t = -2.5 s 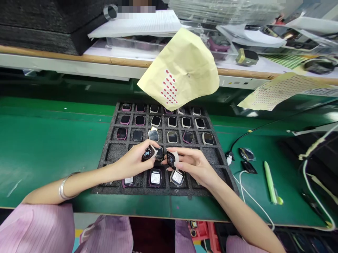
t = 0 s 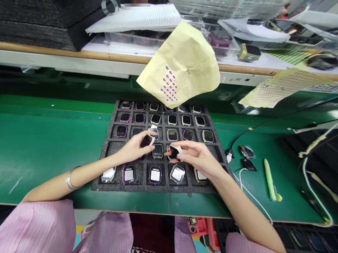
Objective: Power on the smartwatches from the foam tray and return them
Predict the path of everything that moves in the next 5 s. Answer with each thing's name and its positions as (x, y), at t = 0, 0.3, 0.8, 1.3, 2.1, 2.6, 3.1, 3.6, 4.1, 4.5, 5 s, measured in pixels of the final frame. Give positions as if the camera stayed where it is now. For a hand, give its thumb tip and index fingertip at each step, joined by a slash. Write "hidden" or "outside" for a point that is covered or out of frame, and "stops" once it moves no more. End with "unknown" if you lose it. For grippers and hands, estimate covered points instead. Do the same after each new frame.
black foam tray: (163, 143) (163, 143) (157, 158) (157, 160) (161, 154) stops
silver-cased smartwatch: (147, 141) (137, 128) (116, 138) (136, 143) (148, 138) (148, 140) stops
silver-cased smartwatch: (174, 152) (213, 126) (215, 147) (202, 148) (173, 139) (172, 141) (172, 143) stops
left hand: (154, 146)/(157, 135) (141, 133)/(144, 118) (127, 142)/(123, 126) (141, 144)/(145, 138) (152, 144)/(155, 132) (152, 145)/(157, 131) (150, 148)/(157, 133) (150, 149)/(156, 132) (151, 150)/(157, 135) (153, 146)/(157, 133) (154, 146)/(157, 135)
right hand: (179, 154)/(172, 142) (216, 126)/(215, 118) (221, 146)/(219, 138) (207, 149)/(201, 136) (175, 145)/(168, 131) (173, 146)/(168, 133) (174, 149)/(169, 136) (173, 150)/(169, 138) stops

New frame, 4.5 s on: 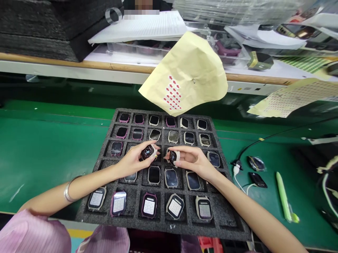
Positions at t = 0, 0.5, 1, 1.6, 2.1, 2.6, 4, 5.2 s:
silver-cased smartwatch: (147, 152) (148, 153) (149, 154) (152, 156) (152, 157) (151, 156) hidden (111, 170)
silver-cased smartwatch: (131, 177) (131, 177) (131, 177) (131, 177) (131, 177) hidden (137, 153) (149, 155)
left hand: (155, 157)/(159, 143) (155, 157)/(158, 145) (158, 163)/(155, 149) (156, 163)/(158, 148) (156, 157)/(161, 149) (155, 170)/(159, 143) (140, 145)/(142, 150) (157, 161)/(159, 147)
right hand: (175, 164)/(169, 148) (176, 165)/(169, 150) (178, 156)/(168, 143) (178, 157)/(169, 142) (176, 156)/(169, 142) (175, 158)/(170, 139) (179, 152)/(171, 142) (179, 165)/(172, 150)

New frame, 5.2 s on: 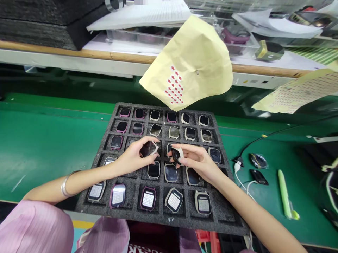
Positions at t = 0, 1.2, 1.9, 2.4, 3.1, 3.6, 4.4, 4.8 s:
silver-cased smartwatch: (149, 149) (150, 152) (150, 152) (151, 148) (153, 150) (148, 153) (148, 155) (148, 156)
left hand: (157, 155)/(159, 142) (156, 158)/(162, 145) (156, 158)/(162, 146) (158, 152)/(158, 141) (155, 157)/(160, 141) (158, 161)/(155, 149) (154, 160)/(152, 151) (158, 163)/(153, 154)
right hand: (179, 159)/(173, 144) (179, 162)/(173, 147) (181, 163)/(174, 148) (179, 153)/(171, 143) (177, 158)/(171, 143) (177, 158)/(170, 141) (175, 166)/(168, 150) (175, 167)/(169, 152)

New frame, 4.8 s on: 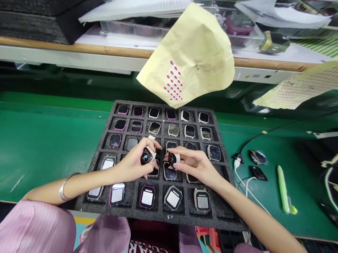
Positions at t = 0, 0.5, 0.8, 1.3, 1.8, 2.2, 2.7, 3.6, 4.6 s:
silver-cased smartwatch: (173, 160) (173, 161) (173, 161) (173, 161) (174, 157) (175, 158) (176, 159) (205, 165) hidden
silver-cased smartwatch: (147, 155) (148, 156) (147, 155) (146, 156) (152, 150) (154, 153) (154, 154) (144, 156) (125, 162)
silver-cased smartwatch: (192, 176) (192, 176) (192, 176) (192, 176) (192, 176) (192, 176) (192, 176) (192, 176) (199, 175)
left hand: (157, 162)/(152, 153) (158, 163)/(153, 153) (156, 162)/(152, 152) (158, 163)/(151, 153) (156, 158)/(159, 139) (153, 160)/(162, 138) (157, 160)/(164, 145) (150, 169)/(152, 143) (159, 173)/(154, 167)
right hand: (175, 166)/(168, 150) (175, 167)/(167, 151) (174, 167)/(167, 151) (175, 168)/(168, 151) (177, 160)/(170, 142) (176, 160)/(170, 142) (173, 159)/(169, 144) (200, 173)/(195, 154) (195, 174)/(192, 173)

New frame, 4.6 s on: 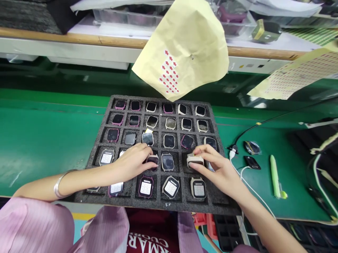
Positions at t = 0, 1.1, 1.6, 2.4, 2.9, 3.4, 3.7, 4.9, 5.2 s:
silver-cased smartwatch: (152, 161) (149, 144) (150, 147) (152, 150) (152, 151) (152, 152) (152, 155) (156, 147) (151, 147)
silver-cased smartwatch: (195, 161) (177, 147) (178, 149) (178, 150) (178, 153) (178, 151) (180, 154) (181, 147) (177, 148)
left hand: (157, 164)/(152, 159) (157, 150)/(162, 137) (158, 153)/(163, 138) (156, 155)/(165, 141) (158, 155)/(165, 140) (158, 156)/(164, 142) (157, 159)/(165, 146) (157, 154)/(163, 137) (159, 154)/(161, 140)
right hand: (192, 162)/(190, 163) (177, 153)/(169, 134) (182, 151)/(170, 137) (181, 152)/(172, 140) (181, 159)/(171, 144) (180, 155)/(172, 142) (183, 161)/(174, 147) (177, 160)/(173, 136) (181, 154)/(173, 132)

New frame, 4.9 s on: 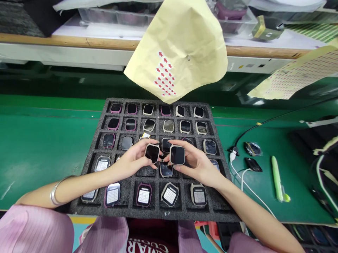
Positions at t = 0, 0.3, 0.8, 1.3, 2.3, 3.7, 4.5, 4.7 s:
silver-cased smartwatch: (152, 153) (148, 153) (147, 156) (148, 157) (148, 161) (145, 158) (150, 153) (152, 152)
silver-cased smartwatch: (177, 155) (173, 157) (173, 161) (175, 160) (175, 163) (176, 164) (174, 159) (173, 158)
left hand: (153, 161)/(160, 142) (156, 161)/(157, 145) (156, 162)/(158, 149) (156, 164)/(160, 151) (151, 166)/(160, 155) (151, 162)/(160, 150) (155, 157)/(159, 142) (152, 155)/(159, 141)
right hand: (174, 166)/(170, 141) (178, 160)/(170, 136) (176, 162)/(165, 143) (181, 162)/(170, 146) (178, 164)/(168, 147) (180, 167)/(166, 149) (177, 156)/(166, 140) (179, 153)/(167, 140)

